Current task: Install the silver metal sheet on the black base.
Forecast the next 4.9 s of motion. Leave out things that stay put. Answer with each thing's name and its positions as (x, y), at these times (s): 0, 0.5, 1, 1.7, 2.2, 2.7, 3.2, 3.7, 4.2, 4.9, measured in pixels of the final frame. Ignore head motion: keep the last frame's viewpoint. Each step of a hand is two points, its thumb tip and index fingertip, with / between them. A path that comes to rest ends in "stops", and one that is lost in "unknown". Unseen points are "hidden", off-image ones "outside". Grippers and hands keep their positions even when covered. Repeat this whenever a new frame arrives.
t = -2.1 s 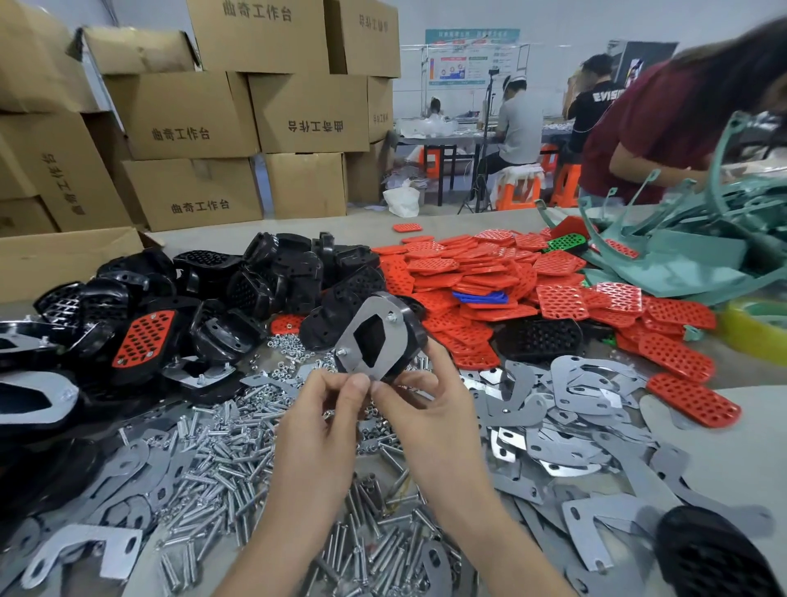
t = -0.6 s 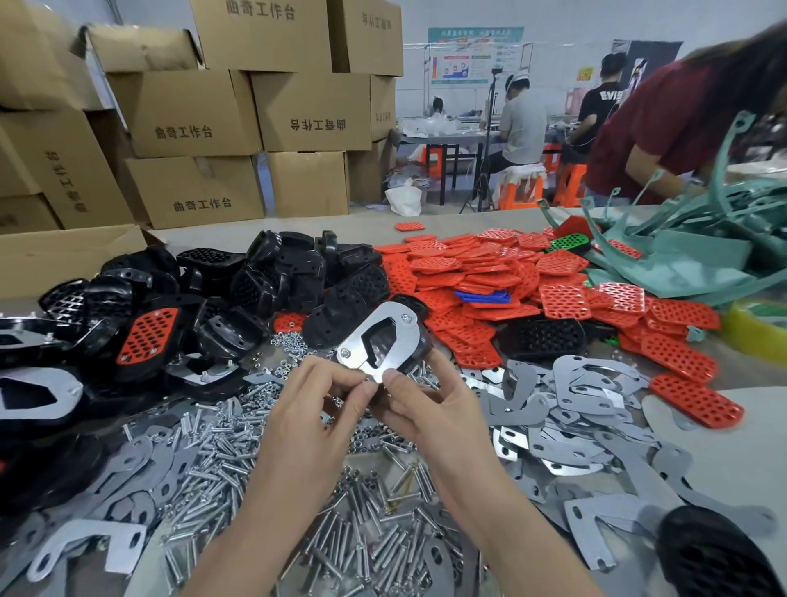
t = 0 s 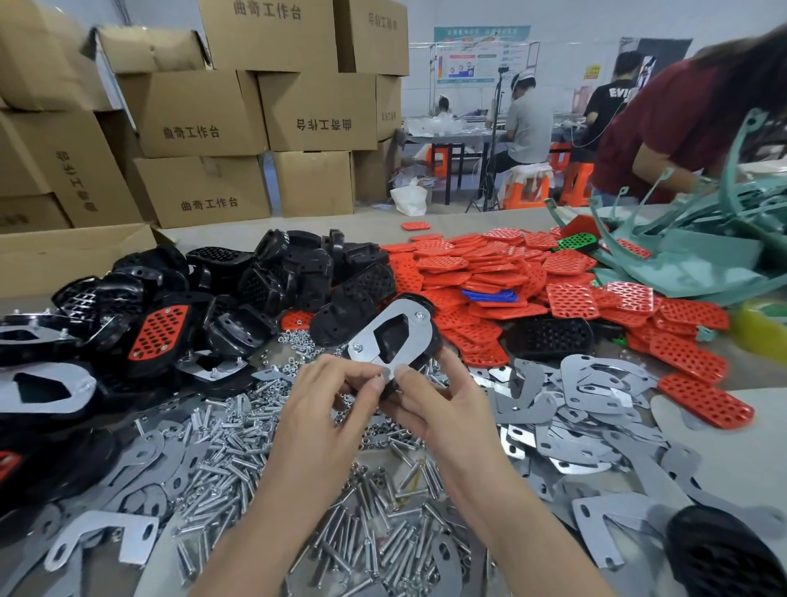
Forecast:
black base with silver metal sheet: (395, 336) (397, 336) (395, 333) (394, 334) (392, 333) (388, 335) (411, 331) (398, 343) (403, 348) (402, 348)
left hand: (379, 384)/(384, 380) (380, 386)/(384, 359) (380, 384)/(388, 377) (383, 380)/(377, 390) (374, 366)/(379, 394) (370, 371)/(377, 393) (385, 374)/(382, 353) (384, 372)/(379, 369) (391, 372)/(381, 359) (379, 377)/(383, 361)
right hand: (394, 369)/(397, 342) (394, 369)/(395, 342) (393, 367)/(400, 337) (392, 369)/(402, 338) (387, 374)/(402, 343) (379, 379)/(396, 349) (399, 363)/(420, 345) (388, 377)/(396, 354) stops

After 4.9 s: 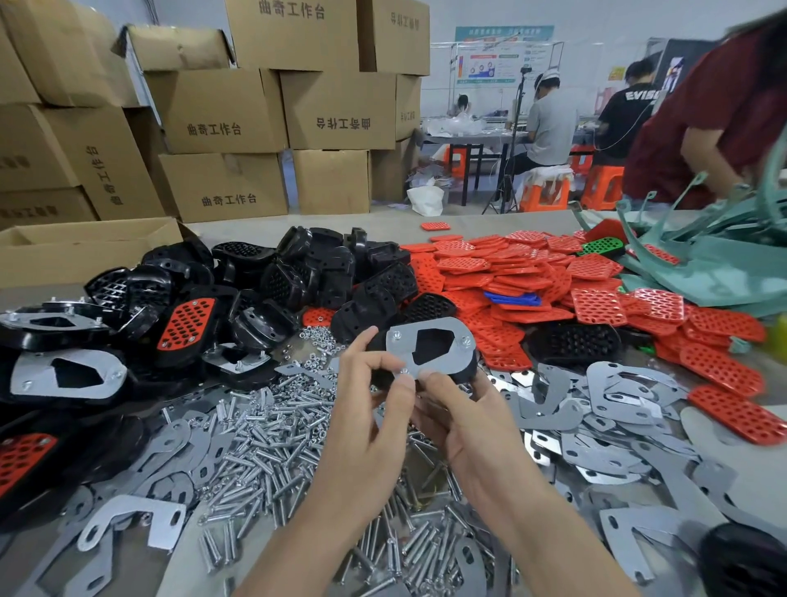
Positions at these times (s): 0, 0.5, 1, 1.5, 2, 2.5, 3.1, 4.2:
left hand: (407, 376)/(409, 361) (405, 372)/(426, 365) (400, 367)/(416, 362) (395, 365)/(425, 367) (393, 365)/(427, 364) (389, 361)/(411, 356) (392, 356)/(427, 369) (404, 363)/(414, 368)

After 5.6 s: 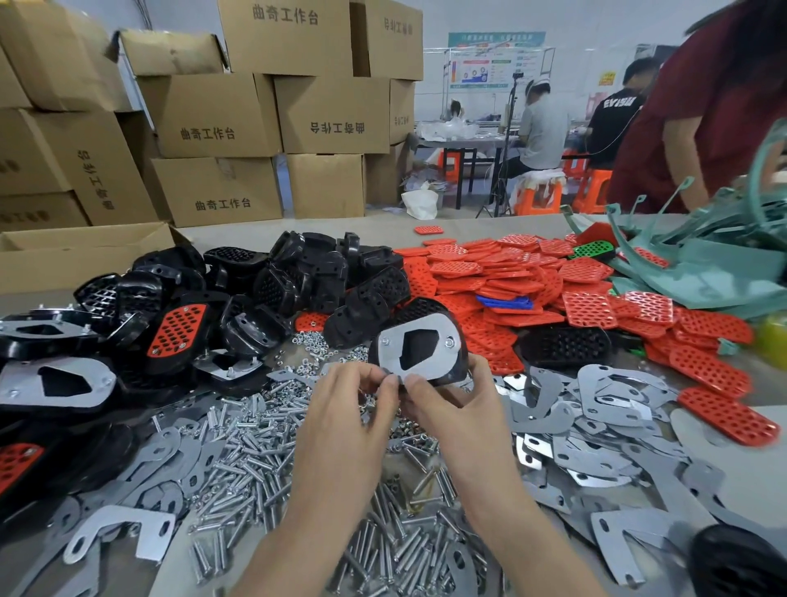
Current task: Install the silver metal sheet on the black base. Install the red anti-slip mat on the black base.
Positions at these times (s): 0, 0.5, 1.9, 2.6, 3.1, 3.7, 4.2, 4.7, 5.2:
black base with silver metal sheet: (418, 348) (423, 346) (424, 348) (420, 370) (62, 308) (93, 305) stops
black perforated base: (253, 329) (253, 329) (253, 329) (253, 329) (253, 329) (253, 329) (254, 330) (446, 378) (460, 391)
left hand: (398, 379)/(394, 387) (402, 390)/(393, 390) (381, 357)/(387, 357) (409, 419)/(416, 419) outside (219, 352)/(225, 344) (241, 317)/(253, 307) (427, 427)/(428, 390) (374, 409)/(360, 395)
right hand: (403, 376)/(427, 357) (410, 375)/(433, 353) (419, 374)/(436, 347) (442, 375)/(423, 357) (280, 348)/(277, 338) (361, 355)/(352, 343) (416, 342)/(406, 330) (437, 354)/(418, 354) (450, 372)/(433, 369)

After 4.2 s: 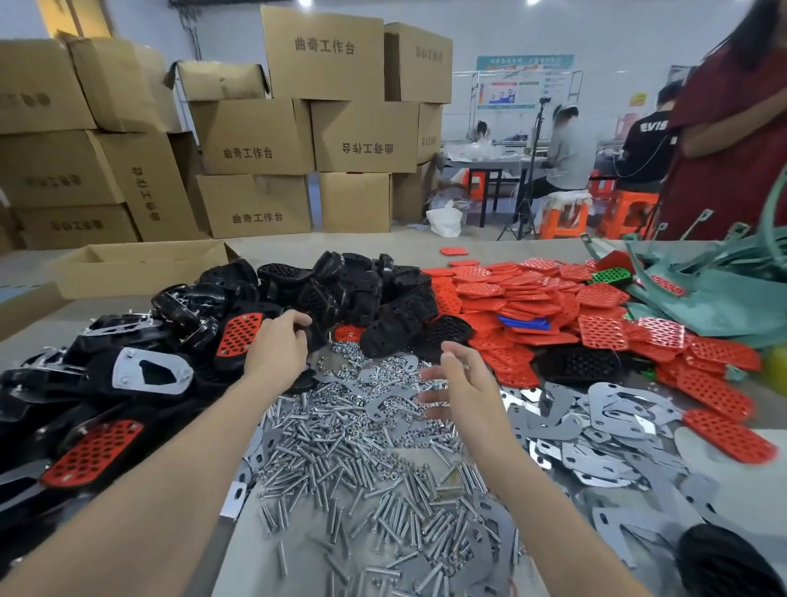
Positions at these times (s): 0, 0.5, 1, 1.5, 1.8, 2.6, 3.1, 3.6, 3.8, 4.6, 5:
black perforated base: (305, 337) (469, 385) (481, 397) (489, 392) (485, 389) (482, 378) (447, 389) (554, 370) (567, 370) (493, 376) (472, 381)
red anti-slip mat: hidden hidden hidden hidden hidden hidden hidden hidden hidden (440, 379) (420, 373)
left hand: (295, 326)/(304, 318) (453, 421)/(455, 393) (405, 410)/(392, 398) (391, 398)/(397, 385) (383, 390)/(390, 370) (369, 389)/(371, 365) (396, 413)/(421, 366) (475, 343)/(485, 313) (477, 352)/(488, 326) (412, 367)/(430, 370) (392, 360)/(411, 359)
right hand: (444, 354)/(435, 343) (461, 364)/(445, 364) (473, 381)/(457, 378) (478, 375)/(466, 372) (468, 397)/(467, 376) (483, 392)/(474, 378) (466, 363)/(441, 374) (563, 367)/(550, 357) (563, 377)/(560, 358) (489, 375)/(483, 367) (478, 374)/(469, 368)

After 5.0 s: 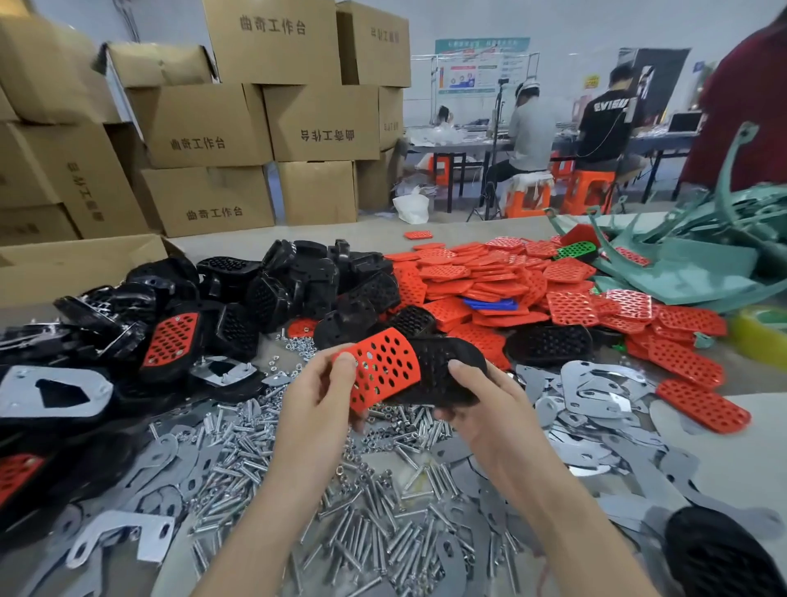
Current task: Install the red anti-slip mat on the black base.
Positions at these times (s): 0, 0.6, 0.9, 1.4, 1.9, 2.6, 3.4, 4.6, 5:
black perforated base: (437, 372) (428, 370) (426, 370) (428, 382) (419, 386) (397, 383) (404, 387) (401, 395) (410, 390)
red anti-slip mat: (378, 368) (313, 359) (335, 359) (385, 360) (401, 370) (392, 365) (399, 365) (401, 379) (410, 375)
left hand: (344, 356)/(366, 353) (325, 366)/(340, 352) (311, 331)/(336, 355) (376, 371)/(371, 358) (388, 374)/(380, 361) (393, 375)/(379, 351) (366, 354)/(374, 332) (384, 378)/(406, 375) (393, 366)/(409, 372)
right hand: (443, 363)/(433, 358) (459, 361)/(433, 352) (455, 373)/(438, 352) (431, 399)/(433, 362) (427, 393)/(432, 359) (413, 374)/(412, 359) (415, 371)/(404, 374) (407, 385)/(394, 376) (420, 368)/(398, 366)

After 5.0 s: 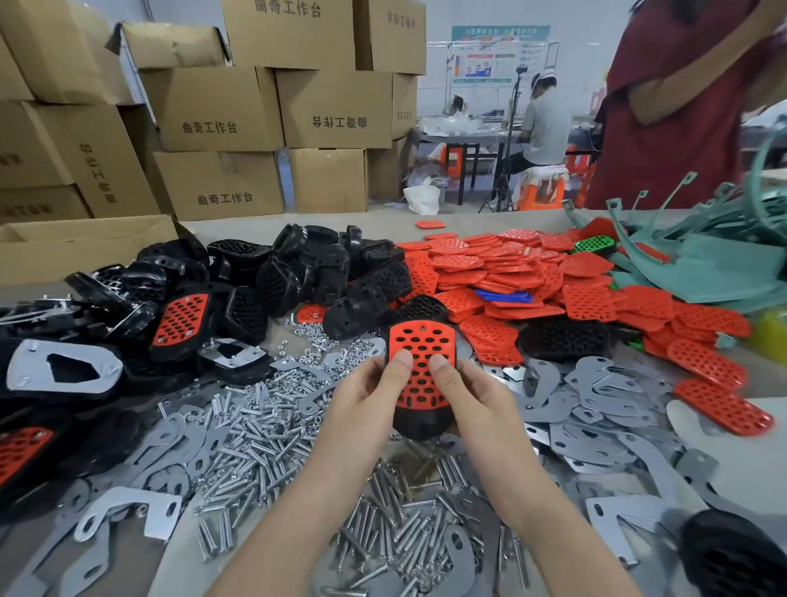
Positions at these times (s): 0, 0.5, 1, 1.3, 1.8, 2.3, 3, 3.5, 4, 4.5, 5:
black perforated base: (422, 379) (411, 389) (430, 404) (431, 404) (449, 403) (446, 410) (451, 413) (447, 401) (433, 410) (435, 396) (426, 378)
red anti-slip mat: (422, 363) (410, 374) (430, 388) (431, 387) (453, 387) (447, 394) (451, 397) (449, 386) (435, 403) (438, 388) (432, 371)
left hand: (405, 354)/(421, 360) (397, 348)/(408, 350) (416, 356)/(432, 365) (416, 353)/(433, 366) (420, 350)/(450, 356) (413, 353)/(449, 372) (426, 347)/(459, 369) (437, 358)/(458, 369) (434, 361)/(435, 395) (425, 360)/(436, 365) (396, 368)/(403, 357)
right hand: (433, 356)/(410, 354) (424, 359)/(402, 356) (445, 351)/(416, 350) (443, 342)/(417, 345) (455, 335)/(427, 348) (445, 346)/(423, 354) (445, 347)/(429, 358) (460, 341)/(438, 341) (443, 347)/(424, 370) (463, 337)/(438, 363) (413, 382)/(436, 339)

